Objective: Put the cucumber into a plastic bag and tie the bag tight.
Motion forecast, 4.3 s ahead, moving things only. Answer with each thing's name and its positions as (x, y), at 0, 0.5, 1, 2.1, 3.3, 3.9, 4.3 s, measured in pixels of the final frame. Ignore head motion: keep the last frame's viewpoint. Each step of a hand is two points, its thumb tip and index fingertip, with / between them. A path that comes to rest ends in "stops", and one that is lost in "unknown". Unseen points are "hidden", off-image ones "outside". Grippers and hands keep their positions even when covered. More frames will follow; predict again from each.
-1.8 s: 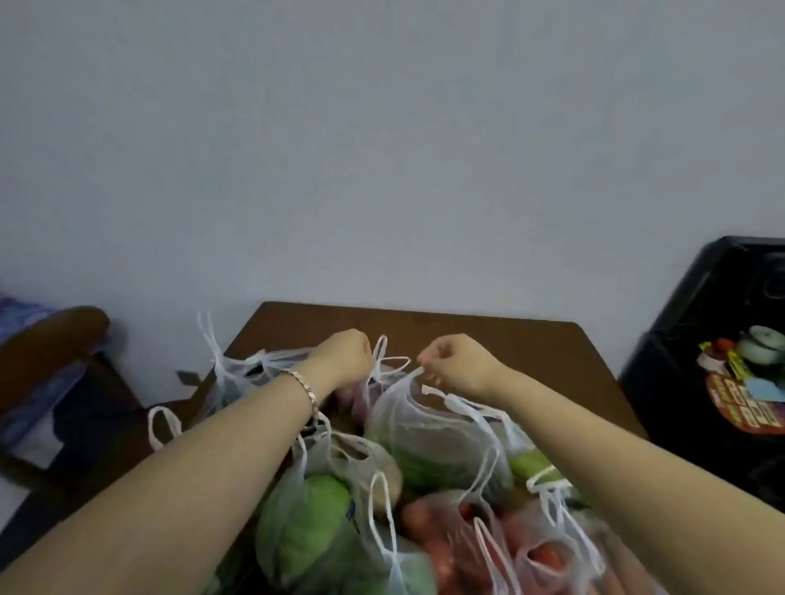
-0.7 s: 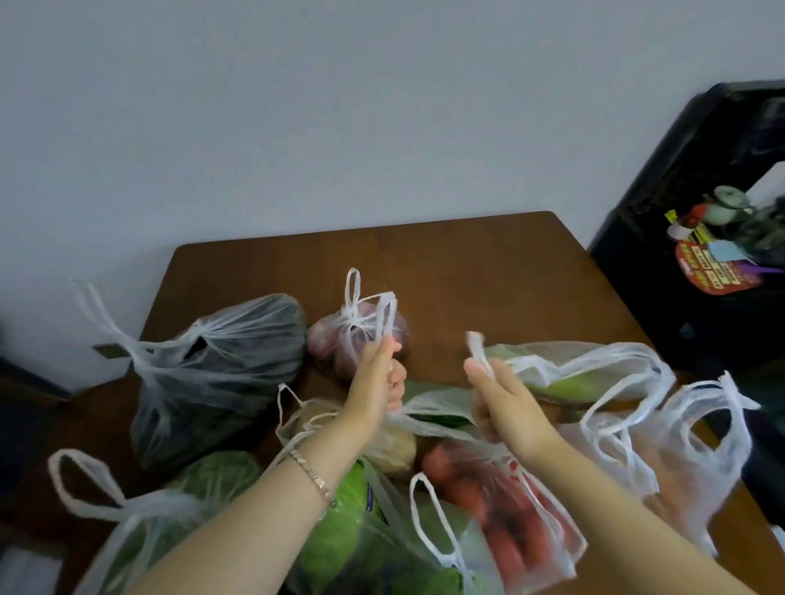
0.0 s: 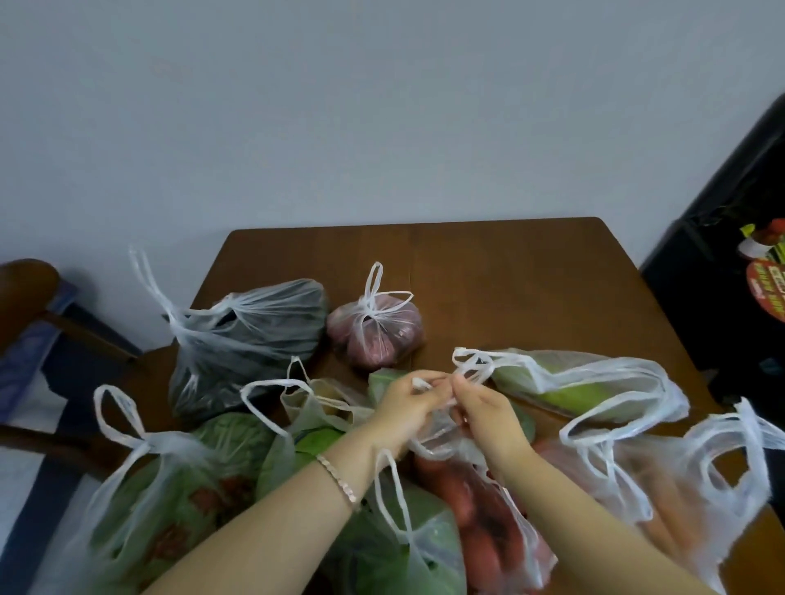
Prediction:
plastic bag of cucumbers: (448, 415) (451, 414) (447, 421) (453, 398) (449, 402) (455, 402) (457, 404)
left hand: (454, 380)/(460, 383) (454, 399)/(455, 386) (426, 381)/(438, 412) (425, 360)/(460, 382) (441, 373)/(448, 383) (445, 394)/(445, 405) (449, 418)/(443, 427)
right hand: (451, 374)/(434, 394) (451, 415)/(439, 424) (447, 402)/(437, 417) (441, 397)/(429, 396) (446, 389)/(443, 396) (448, 393)/(465, 387) (449, 428)/(443, 431)

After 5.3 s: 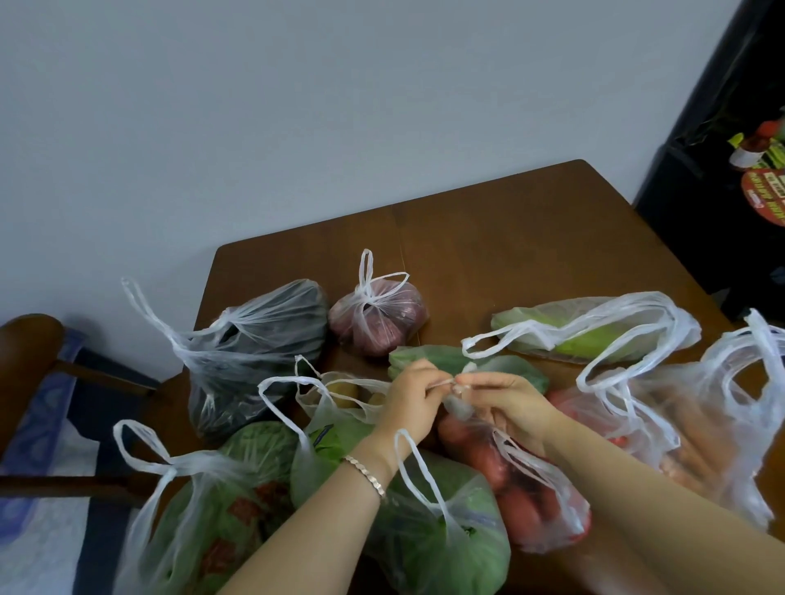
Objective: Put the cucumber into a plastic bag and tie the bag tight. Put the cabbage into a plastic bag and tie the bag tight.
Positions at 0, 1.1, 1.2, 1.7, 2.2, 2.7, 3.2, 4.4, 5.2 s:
plastic bag of cabbages: (405, 497) (405, 497) (406, 516) (397, 514) (398, 517) (385, 518) (377, 523) (389, 519) (390, 517)
left hand: (449, 379)/(454, 384) (390, 362)/(399, 351) (387, 371)/(398, 375) (303, 429)/(310, 395) (332, 354)/(332, 374) (298, 380)/(299, 400) (373, 427)/(391, 416) (386, 423)/(369, 435) (360, 403)/(364, 403)
right hand: (451, 406)/(449, 388) (399, 468)/(414, 440) (395, 481)/(422, 485) (472, 397)/(485, 428) (451, 406)/(472, 443) (384, 410)/(409, 434) (388, 410)/(361, 425) (391, 457)/(373, 457) (386, 470)/(404, 496)

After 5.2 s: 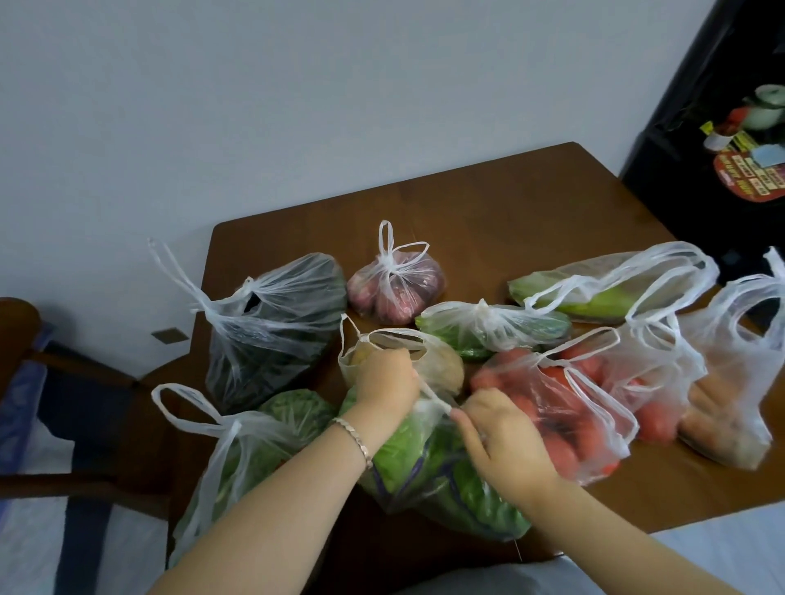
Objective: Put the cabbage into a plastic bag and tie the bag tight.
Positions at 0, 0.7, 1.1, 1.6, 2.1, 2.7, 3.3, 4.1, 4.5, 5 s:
left hand: (405, 359)/(405, 361) (429, 353)/(431, 360) (432, 364)/(434, 375) (431, 361)/(434, 366) (445, 405)/(446, 398) (461, 413)/(457, 407) (454, 404)/(450, 406) (448, 411)/(446, 412) (443, 407)/(444, 412) (442, 415)/(443, 415)
right hand: (453, 410)/(465, 437) (457, 415)/(450, 452) (474, 384)/(465, 400) (432, 405)/(422, 406) (446, 397)/(441, 409) (454, 400)/(449, 414) (449, 409)/(467, 389) (445, 417)/(446, 415) (449, 421)/(452, 411) (441, 425)/(437, 421)

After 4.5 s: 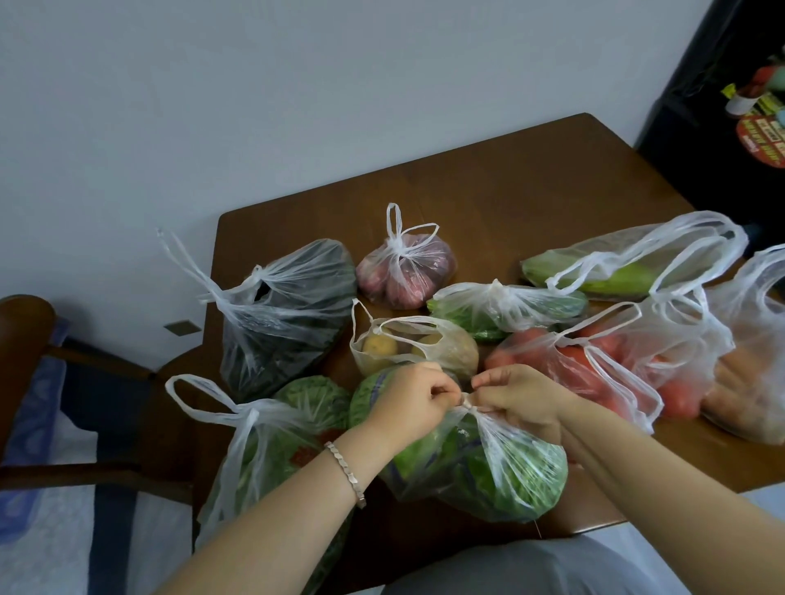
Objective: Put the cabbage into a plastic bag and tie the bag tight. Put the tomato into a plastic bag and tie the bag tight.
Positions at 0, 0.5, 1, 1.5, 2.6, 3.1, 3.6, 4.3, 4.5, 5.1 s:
larger plastic bag of tomatoes: (572, 386) (572, 386) (572, 386) (578, 395) (618, 393) (605, 399) (603, 400) (602, 400) (604, 400) (571, 394)
left hand: (460, 389)/(461, 394) (459, 397)/(460, 397) (428, 382)/(442, 394) (539, 345)/(534, 319) (582, 308)/(599, 291) (595, 343)/(587, 332) (596, 339)/(588, 348) (577, 336)/(579, 341) (581, 340)/(583, 345) (517, 336)/(498, 326)
right hand: (466, 403)/(470, 393) (459, 408)/(454, 404) (454, 425)/(470, 429) (591, 361)/(619, 356) (621, 312)/(606, 310) (588, 344)/(585, 334) (587, 341)/(591, 334) (592, 368)/(583, 359) (584, 375)/(588, 363) (605, 393)/(640, 420)

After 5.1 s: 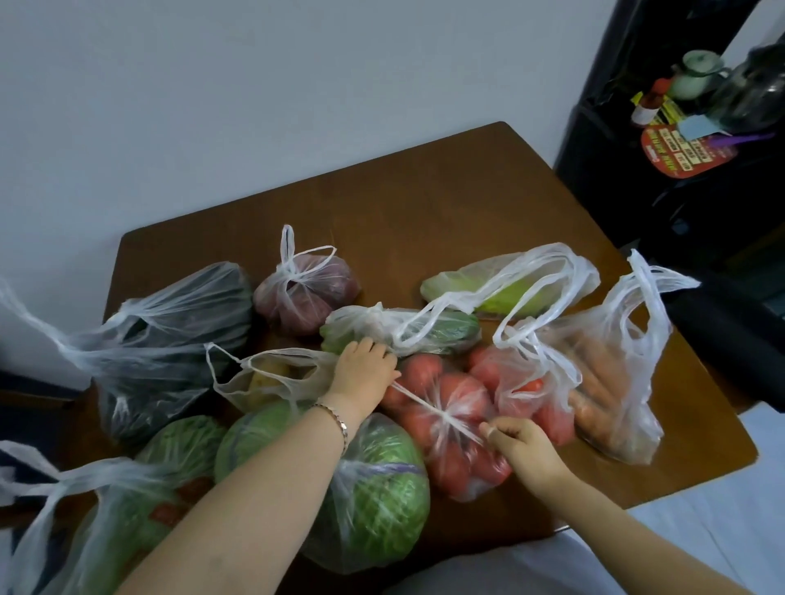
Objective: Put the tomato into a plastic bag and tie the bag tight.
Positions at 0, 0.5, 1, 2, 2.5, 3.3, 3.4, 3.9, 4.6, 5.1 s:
left hand: (401, 366)/(388, 354) (445, 409)/(458, 395) (451, 394)/(455, 393) (472, 367)/(466, 368) (445, 398)/(441, 398) (447, 405)/(441, 405) (446, 406)/(441, 406) (441, 398)/(441, 402) (415, 393)/(423, 404) (535, 382)/(540, 337)
right hand: (477, 426)/(500, 458) (490, 382)/(493, 394) (447, 411)/(445, 421) (434, 401)/(446, 424) (453, 388)/(450, 407) (443, 416)/(433, 402) (439, 410)/(439, 405) (442, 409)/(442, 399) (443, 426)/(455, 436) (543, 375)/(549, 342)

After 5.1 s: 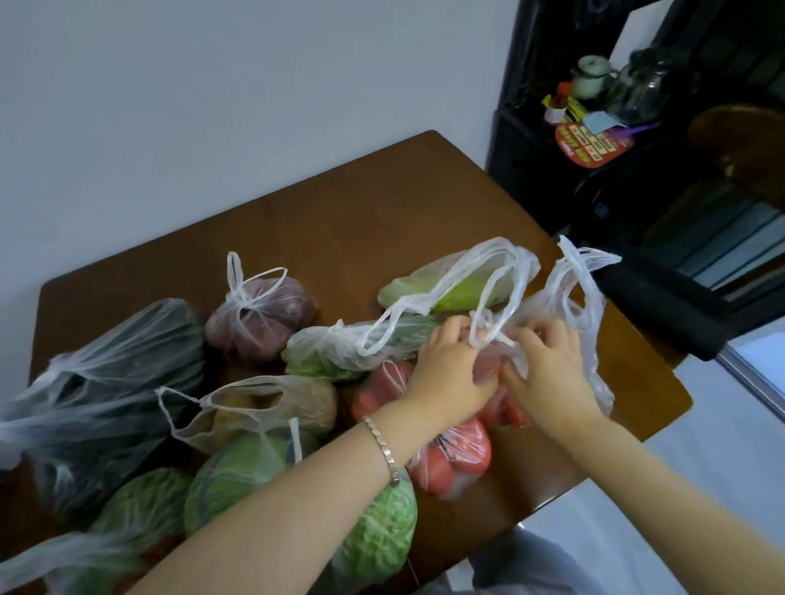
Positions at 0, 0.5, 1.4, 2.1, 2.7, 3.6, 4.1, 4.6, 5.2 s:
smaller plastic bag of tomatoes: (500, 386) (513, 378) (538, 370) (516, 391) (517, 389) (504, 391) (490, 387) stops
left hand: (496, 368)/(495, 326) (517, 341)/(500, 346) (531, 311)/(531, 327) (521, 338)/(493, 325) (527, 360)/(517, 371) (473, 349)/(482, 356) (389, 346)/(408, 344) (397, 343)/(417, 353) (452, 324)/(482, 345)
right hand: (502, 361)/(503, 330) (519, 303)/(541, 332) (563, 292)/(584, 315) (515, 345)/(503, 344) (514, 335)/(517, 357) (511, 339)/(503, 355) (521, 351)/(541, 378) (536, 336)/(517, 331) (493, 324)/(484, 322)

